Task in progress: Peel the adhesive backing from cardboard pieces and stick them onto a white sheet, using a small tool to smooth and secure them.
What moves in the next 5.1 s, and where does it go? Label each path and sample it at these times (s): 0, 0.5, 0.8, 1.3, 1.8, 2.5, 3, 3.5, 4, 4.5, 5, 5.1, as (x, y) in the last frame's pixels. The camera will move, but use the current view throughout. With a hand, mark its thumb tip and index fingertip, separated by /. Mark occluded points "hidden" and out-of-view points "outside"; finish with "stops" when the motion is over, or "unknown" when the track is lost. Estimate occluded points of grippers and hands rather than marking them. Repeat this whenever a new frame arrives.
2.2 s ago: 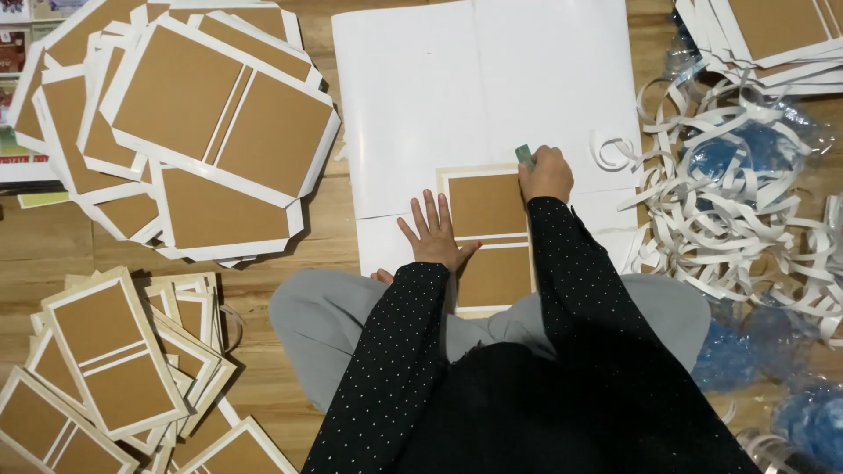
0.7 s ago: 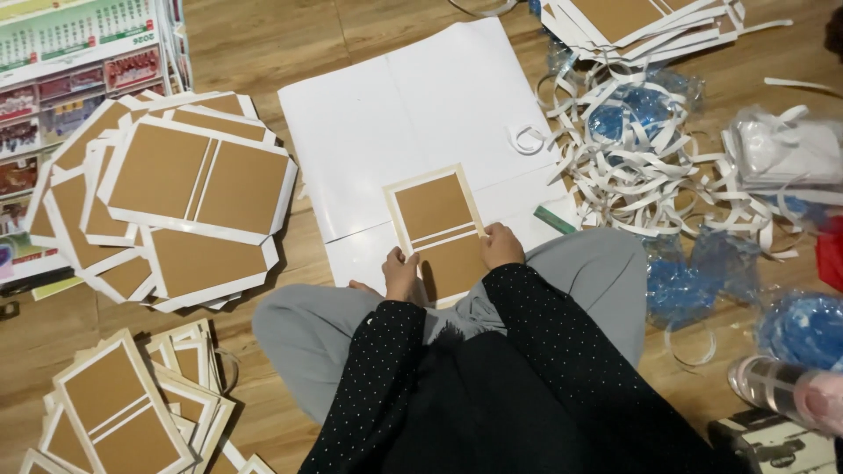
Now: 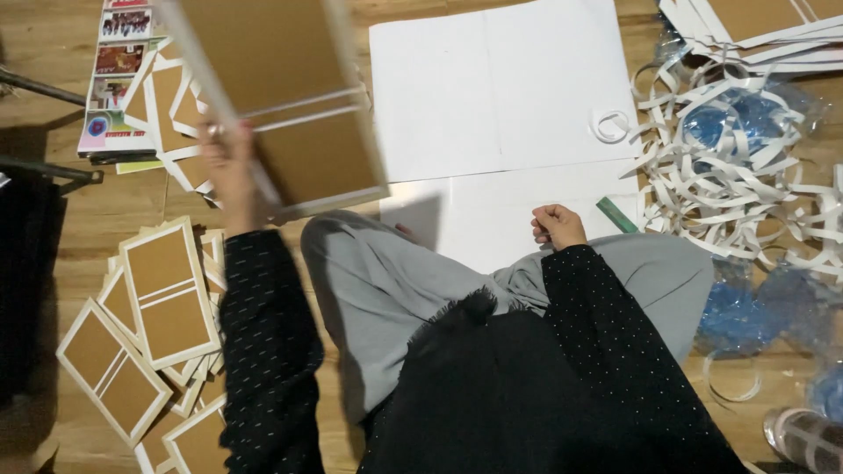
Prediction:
brown cardboard cover with folded cream edges: (292, 111) (123, 332) stops
brown cardboard cover with white adhesive flaps: (281, 91) (281, 91) (281, 91) (279, 80) (277, 67) (489, 164) (486, 184) (486, 186) (481, 180) (479, 177) (489, 185) (493, 188)
long white backing strip: hidden hidden hidden hidden hidden hidden hidden hidden (442, 134) (553, 116) hidden hidden
left hand: (253, 127)/(214, 112) (162, 223)/(164, 225) (299, 151)/(319, 175) (310, 155)/(314, 163) (296, 137)/(306, 145) (521, 244)/(526, 250) (418, 164)/(402, 163) (427, 160)/(425, 147) (438, 157)/(438, 138) (422, 151)/(423, 137) (423, 161)/(423, 145) (424, 163)/(425, 146)
right hand: (535, 213)/(535, 216) (514, 225)/(516, 232) (519, 227)/(519, 232) (518, 222)/(517, 228) (514, 216)/(514, 224) (536, 201)/(552, 196) (552, 197)/(554, 181) (492, 167)/(490, 159) (446, 132)/(450, 137) (594, 104)/(592, 94) (600, 144)/(610, 121) (533, 170)/(539, 131)

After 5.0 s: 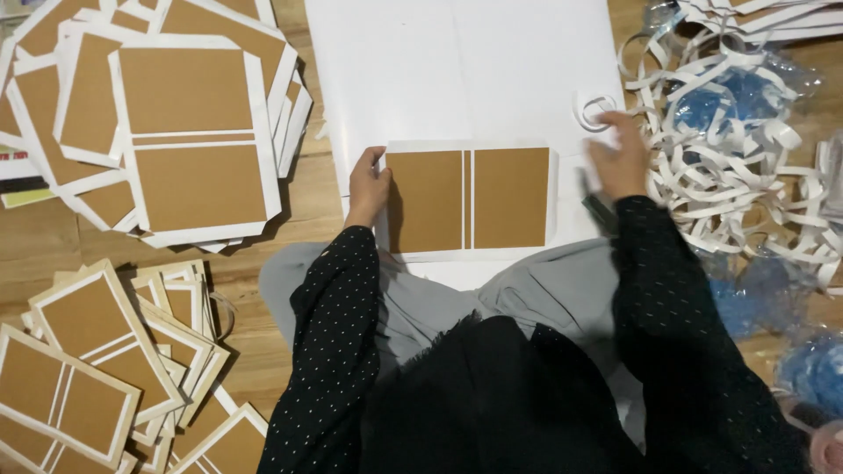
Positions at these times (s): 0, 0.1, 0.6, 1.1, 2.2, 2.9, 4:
brown cardboard cover with white adhesive flaps: (468, 199) (471, 204) (467, 209) (472, 204) (477, 216) (467, 210) (475, 215)
left hand: (388, 170)/(386, 150) (390, 173)/(389, 152) (440, 176)/(450, 139) (438, 175)/(455, 152) (451, 193)/(465, 169) (445, 193)/(422, 166) (456, 209)/(464, 174)
right hand: (588, 143)/(599, 117) (513, 171)/(518, 127) (495, 181)/(490, 147) (499, 176)/(495, 151) (497, 179)/(491, 170) (503, 179)/(504, 154) (479, 195)/(472, 169)

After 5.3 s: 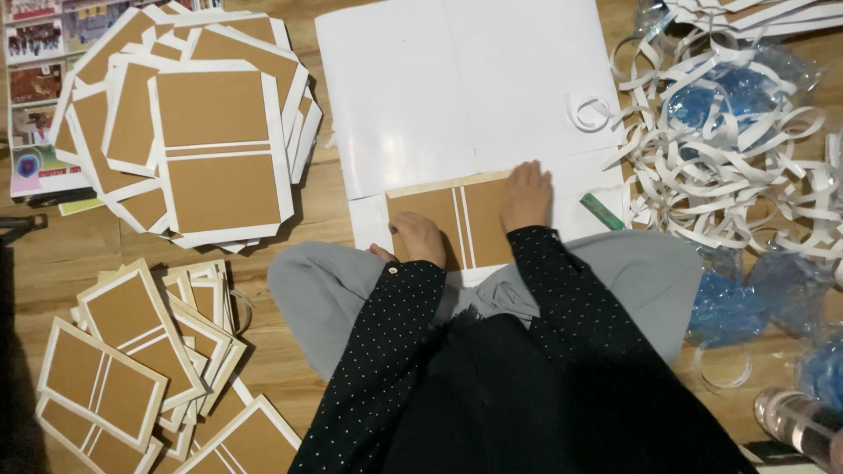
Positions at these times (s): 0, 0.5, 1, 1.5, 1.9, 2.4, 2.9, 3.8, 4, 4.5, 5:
brown cardboard cover with white adhesive flaps: (462, 228) (464, 224) (463, 224) (465, 224) (454, 167) (452, 174) (451, 167) (451, 166) (451, 159) (446, 201) (446, 207)
small green smoothing tool: (602, 212) (602, 212) (602, 212) (602, 212) (602, 212) (548, 213) (498, 215) (481, 128) (507, 218) (589, 235) (589, 235)
left hand: (411, 237)/(406, 236) (411, 223)/(403, 208) (412, 218)/(402, 201) (426, 209)/(398, 169) (453, 208)/(437, 167) (465, 233)/(459, 195) (463, 234)/(458, 175) (447, 221)/(457, 174) (457, 218)/(456, 166) (453, 247)/(445, 214) (440, 257)/(446, 226)
right hand: (514, 189)/(518, 169) (485, 197)/(480, 179) (525, 182)/(518, 166) (531, 169)/(527, 169) (518, 207)/(516, 207) (586, 223)/(593, 210) (506, 224)/(507, 218) (490, 142)/(492, 133) (515, 226)/(515, 221) (507, 232)/(517, 235) (497, 233)/(512, 227)

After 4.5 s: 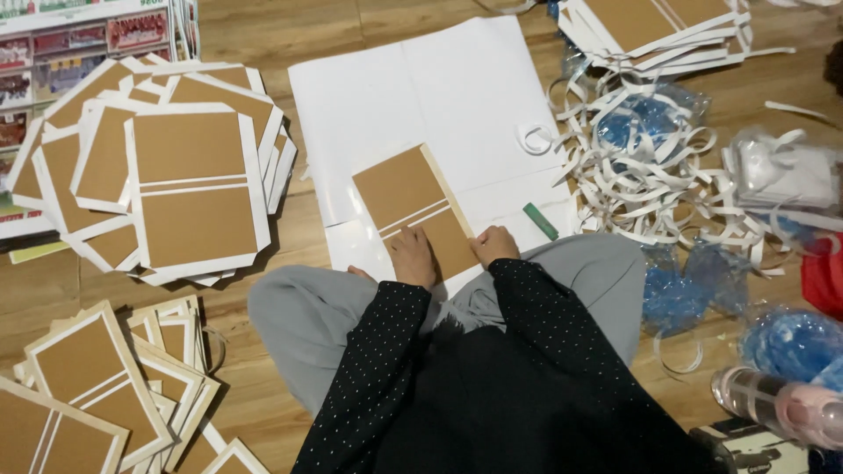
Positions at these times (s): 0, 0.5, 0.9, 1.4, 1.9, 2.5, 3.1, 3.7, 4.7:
brown cardboard cover with white adhesive flaps: (414, 219) (413, 224) (408, 222) (431, 174) (418, 222) (432, 265) (433, 258) (437, 258) (435, 247)
long white backing strip: hidden hidden hidden hidden hidden hidden hidden (366, 222) (681, 169)
left hand: (423, 261)/(413, 231) (412, 269)/(415, 240) (403, 209)/(434, 169) (386, 181)/(385, 179) (397, 241)/(351, 221) (363, 240)/(358, 234) (368, 231)/(367, 224) (372, 231)/(371, 225) (376, 228)/(363, 218)
right hand: (470, 241)/(479, 244) (461, 244)/(474, 239) (467, 207)/(469, 199) (498, 226)/(497, 224) (476, 233)/(474, 218) (473, 218)/(470, 198) (372, 218)/(373, 223) (377, 220)/(375, 223) (657, 189)/(676, 175)

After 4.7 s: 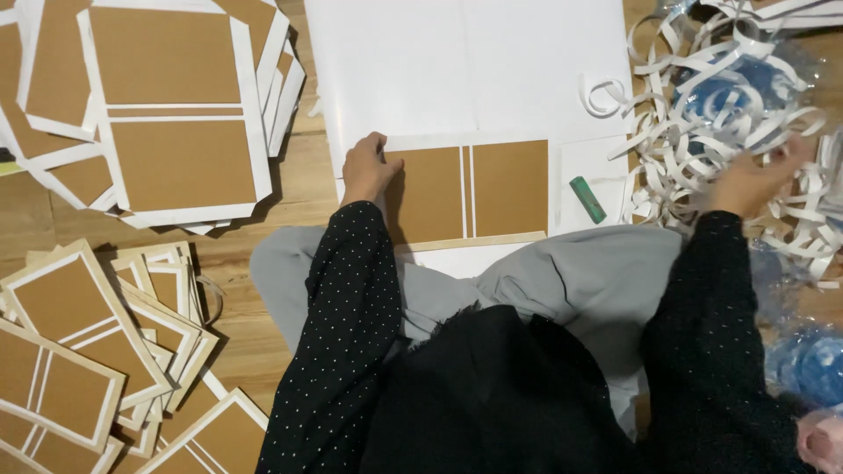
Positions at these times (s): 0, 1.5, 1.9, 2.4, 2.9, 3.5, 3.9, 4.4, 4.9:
brown cardboard cover with white adhesive flaps: (466, 192) (463, 203) (461, 204) (460, 205) (461, 204) (459, 205) (455, 129) (434, 132) (435, 131)
small green smoothing tool: (587, 199) (587, 199) (587, 199) (587, 199) (587, 199) (574, 184) (565, 174) (553, 161) (475, 115)
left hand: (400, 162)/(385, 147) (436, 182)/(455, 160) (436, 178)/(448, 153) (369, 219)/(388, 165) (385, 205)/(377, 171) (402, 210)/(389, 213) (420, 167)/(382, 123) (449, 207)/(431, 148) (439, 207)/(430, 143)
right hand: (745, 155)/(779, 141) (490, 169)/(483, 160) (491, 175)/(485, 156) (517, 181)/(521, 156) (531, 174)/(537, 156) (529, 159)/(530, 157) (545, 161)/(545, 154) (547, 178)/(556, 165) (483, 127)/(484, 119)

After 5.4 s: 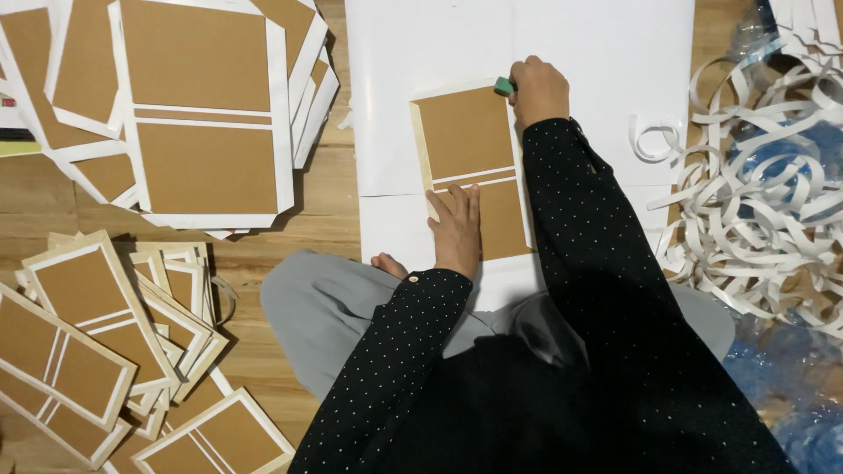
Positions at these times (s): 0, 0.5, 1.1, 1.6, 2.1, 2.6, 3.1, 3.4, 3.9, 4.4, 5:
brown cardboard cover with white adhesive flaps: (474, 178) (474, 177) (501, 219) (508, 227) (495, 248) (498, 275) (500, 269) stops
small green smoothing tool: (506, 87) (531, 256) (638, 300) stops
short white backing strip: hidden hidden hidden hidden hidden hidden hidden (457, 176) (514, 177) (537, 154) hidden
left hand: (471, 235)/(473, 185) (474, 254)/(471, 186) (484, 291)/(484, 247) (496, 274)/(476, 222) (441, 184)/(433, 165) (453, 190)/(452, 172) (458, 188)/(455, 167) (458, 190)/(455, 168) (461, 190)/(459, 167) (462, 194)/(460, 171) (466, 188)/(475, 167)
right hand: (521, 94)/(520, 92) (535, 256)/(539, 247) (556, 243)/(560, 239) (551, 251)/(553, 242) (547, 271)/(544, 266) (495, 202)/(496, 200) (481, 166)/(477, 172) (485, 163)/(476, 168) (525, 173)/(523, 170) (568, 142)/(565, 143) (643, 187)/(631, 165)

